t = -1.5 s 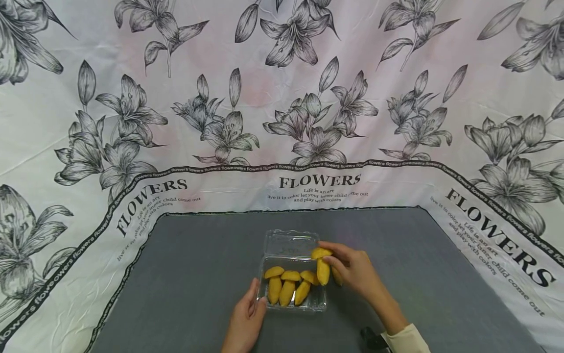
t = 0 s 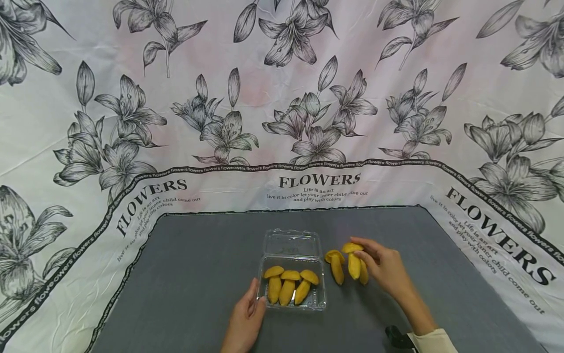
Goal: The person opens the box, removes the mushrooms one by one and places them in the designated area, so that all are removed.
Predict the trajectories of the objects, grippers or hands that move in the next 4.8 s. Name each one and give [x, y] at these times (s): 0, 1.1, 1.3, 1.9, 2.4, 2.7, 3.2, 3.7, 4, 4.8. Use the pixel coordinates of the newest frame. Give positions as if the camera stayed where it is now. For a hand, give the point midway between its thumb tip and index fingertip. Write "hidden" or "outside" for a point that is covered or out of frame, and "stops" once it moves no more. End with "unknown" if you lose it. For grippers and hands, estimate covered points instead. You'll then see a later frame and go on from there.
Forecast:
yellow mushroom: [353, 261] [375, 263] [377, 262] [382, 264] [384, 265] [384, 266] stops
right hand: [357, 245] [377, 247] [381, 248] [386, 248] [387, 249] [387, 250] [386, 252] stops

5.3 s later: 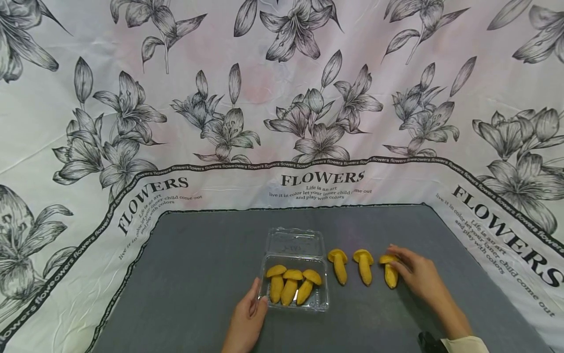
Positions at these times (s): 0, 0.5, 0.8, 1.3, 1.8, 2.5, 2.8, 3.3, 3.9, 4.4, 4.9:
right hand: [390, 254] [384, 253] [373, 251] [353, 256] [340, 268] [327, 272] [320, 270] [314, 271] [312, 275] stops

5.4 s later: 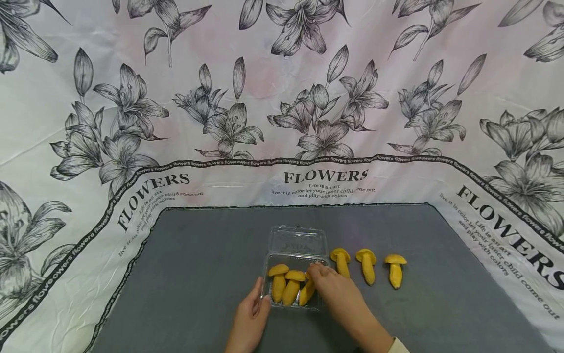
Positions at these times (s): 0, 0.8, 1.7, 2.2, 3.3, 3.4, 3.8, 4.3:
yellow mushroom: [308, 288] [315, 289] [320, 282] [336, 278] [353, 285] [353, 288] [354, 295] [353, 302]
right hand: [320, 277] [319, 276] [321, 265] [337, 262] [357, 270] [356, 271] [355, 279] [352, 285]

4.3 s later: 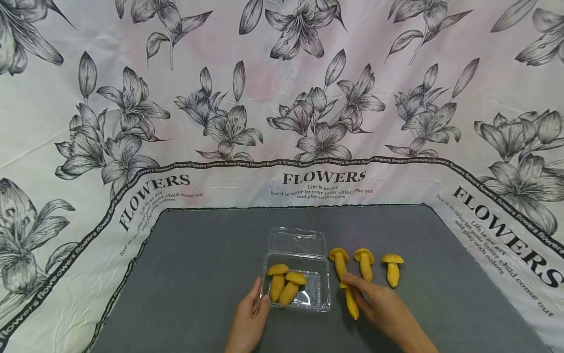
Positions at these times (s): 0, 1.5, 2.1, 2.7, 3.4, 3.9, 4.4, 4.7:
yellow mushroom: [351, 300] [351, 308] [351, 313] [348, 307] stops
right hand: [350, 284] [348, 291] [348, 294] [349, 290] [329, 275] [309, 270] [300, 273] [298, 276]

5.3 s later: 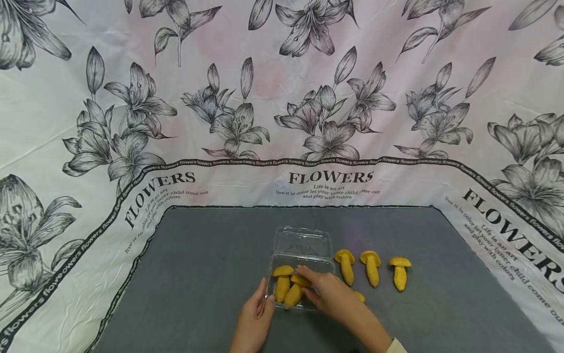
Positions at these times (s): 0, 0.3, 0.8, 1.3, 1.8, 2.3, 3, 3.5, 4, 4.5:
yellow mushroom: [295, 291] [295, 291] [296, 290] [299, 288] [306, 282] [317, 276] [342, 278] [356, 283] [367, 288] [376, 295]
right hand: [303, 279] [303, 279] [304, 280] [306, 274] [311, 268] [322, 264] [346, 266] [360, 270] [369, 275] [376, 281]

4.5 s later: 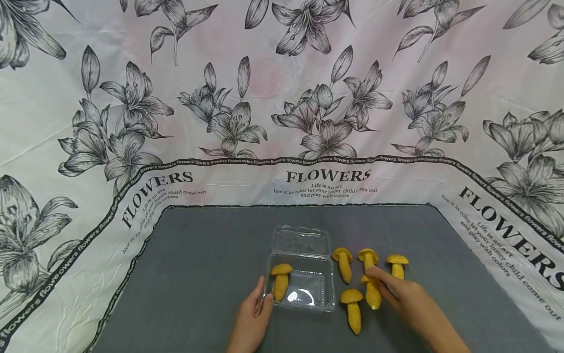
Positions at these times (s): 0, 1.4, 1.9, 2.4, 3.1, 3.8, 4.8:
yellow mushroom: [373, 292] [382, 307] [383, 314] stops
right hand: [374, 278] [379, 292] [379, 299] [380, 286] [336, 267] [304, 264] [291, 275]

